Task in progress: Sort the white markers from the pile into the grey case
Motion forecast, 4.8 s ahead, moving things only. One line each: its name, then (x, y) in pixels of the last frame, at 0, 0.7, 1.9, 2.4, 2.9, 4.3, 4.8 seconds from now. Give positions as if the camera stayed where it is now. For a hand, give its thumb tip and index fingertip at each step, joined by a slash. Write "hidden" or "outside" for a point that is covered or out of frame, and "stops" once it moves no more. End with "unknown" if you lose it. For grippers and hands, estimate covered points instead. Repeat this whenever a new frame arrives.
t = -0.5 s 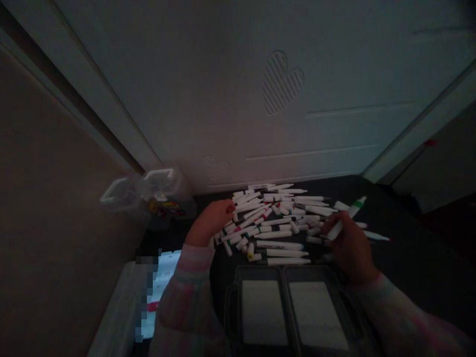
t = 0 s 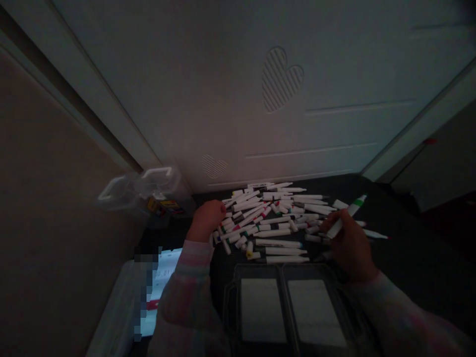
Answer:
white marker with green band: (347, 216) (346, 217) (344, 216) (350, 214) hidden (373, 261) (376, 230)
white marker with grey tip: hidden hidden hidden hidden (337, 249) (340, 251) (355, 220)
left hand: (222, 215)/(225, 217) (223, 219)/(224, 218) (226, 209)/(229, 208) (225, 211)/(229, 204) (231, 209)/(226, 212) (231, 207)/(225, 207) (233, 206)/(227, 204)

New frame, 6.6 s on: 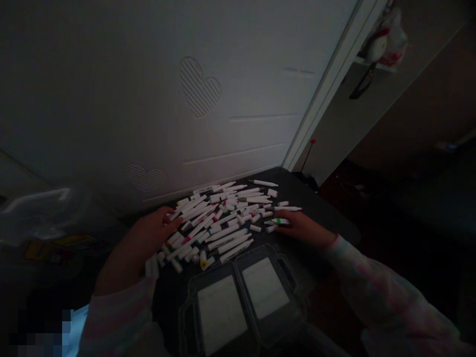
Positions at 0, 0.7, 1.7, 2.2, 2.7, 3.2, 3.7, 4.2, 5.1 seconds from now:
white marker with green band: (283, 221) (307, 213) (277, 226) (263, 204) (253, 206) (261, 200) (268, 193) (261, 200) (232, 207)
white cap with yellow end: (271, 229) (290, 224) hidden hidden hidden hidden hidden hidden hidden
left hand: (183, 218)/(176, 215) (183, 218)/(175, 215) (183, 217)/(176, 218) (181, 215)/(176, 213) (186, 214)/(177, 210) (196, 217)/(185, 212) (197, 218)/(188, 211) (210, 218)/(203, 214) (219, 234)/(219, 220)
right hand: (277, 231)/(272, 223) (289, 220)/(287, 227) (271, 233)/(271, 228) (256, 206)/(256, 208) (251, 208)/(253, 206) (253, 202)/(255, 208) (255, 202)/(262, 211) (251, 205)/(254, 211) (237, 202)/(216, 220)

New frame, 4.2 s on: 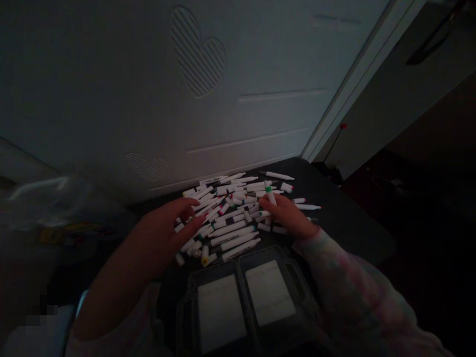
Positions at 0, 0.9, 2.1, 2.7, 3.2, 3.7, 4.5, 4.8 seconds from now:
white marker with green band: (271, 196) (221, 220) (222, 218) (215, 226) (218, 232) (209, 234) (202, 251) (194, 243)
white cap with green end: hidden (179, 264) (176, 247) (152, 220) (155, 204) (152, 212) (155, 238) (144, 230)
left hand: (209, 217)/(203, 209) (196, 263)/(192, 247) (207, 254)/(164, 215) (144, 211)/(143, 198) (143, 193)/(148, 192) (127, 199)/(138, 196) (133, 235)/(136, 217) (167, 235)/(118, 200)
right hand: (258, 202)/(262, 208) (227, 215)/(200, 234) (222, 241)/(203, 247) (224, 246)/(204, 238) (227, 256)/(192, 221) (222, 250)/(190, 225) (212, 254)/(196, 254) (204, 251)/(184, 239)

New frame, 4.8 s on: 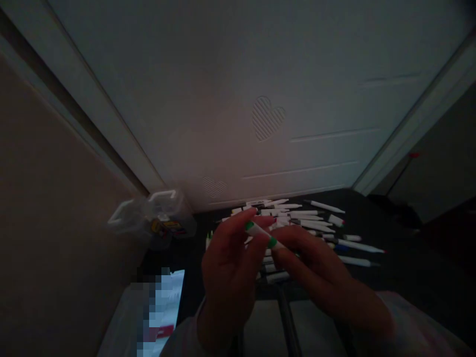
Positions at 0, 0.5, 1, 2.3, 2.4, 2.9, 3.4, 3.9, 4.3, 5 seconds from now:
white marker with green band: (277, 246) (287, 294) (257, 330) (247, 323) (248, 323) (247, 326) (248, 336) (244, 320) (243, 307) (241, 325)
white cap with green end: (255, 230) (276, 244) (242, 284) (245, 293) (245, 293) (244, 294) (244, 295) (239, 285) (236, 277) (237, 287)
open grey plastic case: (286, 322) (286, 322) (286, 322) (286, 322) (286, 322) (286, 322) (286, 322) (292, 316) (286, 303) (289, 324)
left hand: (261, 237)/(251, 211) (281, 246)/(287, 235) (228, 331)/(229, 313) outside outside outside outside/(257, 350) outside/(255, 324) (263, 354)/(253, 313) outside/(251, 335)
right hand: (277, 256)/(261, 244) (286, 271)/(269, 246) (246, 292)/(237, 286) (250, 295)/(245, 291) (249, 296)/(245, 292) (247, 298)/(246, 295) (341, 212)/(329, 213) (421, 185)/(410, 189) (423, 186)/(411, 187) (409, 189)/(394, 190)

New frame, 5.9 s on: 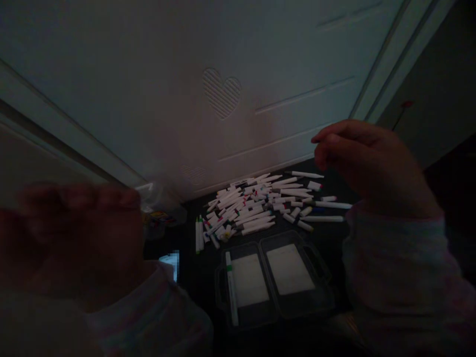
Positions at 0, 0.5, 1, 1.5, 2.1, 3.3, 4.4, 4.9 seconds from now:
right hand: (323, 142)/(315, 145) (272, 166)/(271, 169) (274, 167)/(272, 173) (282, 163)/(278, 166) (279, 165)/(275, 167) (259, 191)/(258, 196) (264, 186)/(264, 187) (267, 184)/(265, 183)

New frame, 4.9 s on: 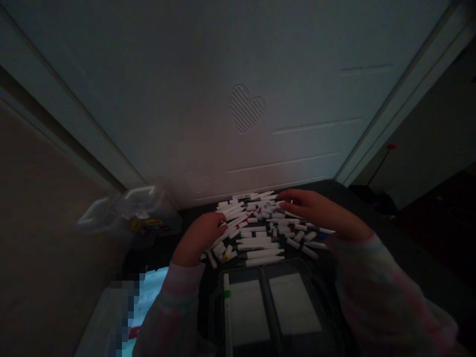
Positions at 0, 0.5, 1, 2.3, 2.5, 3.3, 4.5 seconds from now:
white marker with pink ends: hidden hidden (241, 208) (266, 227) (269, 237) (273, 243) (262, 233)
left hand: (226, 226)/(227, 225) (229, 229)/(232, 223) (230, 214)/(234, 209) (239, 236)/(240, 226) (237, 246)/(239, 234) (233, 249)/(233, 237) (222, 241)/(221, 231)
right hand: (280, 204)/(275, 202) (279, 204)/(274, 202) (275, 203)/(268, 198) (287, 229)/(271, 222) (293, 248)/(277, 232) (305, 259)/(303, 243) (306, 242)/(316, 227)

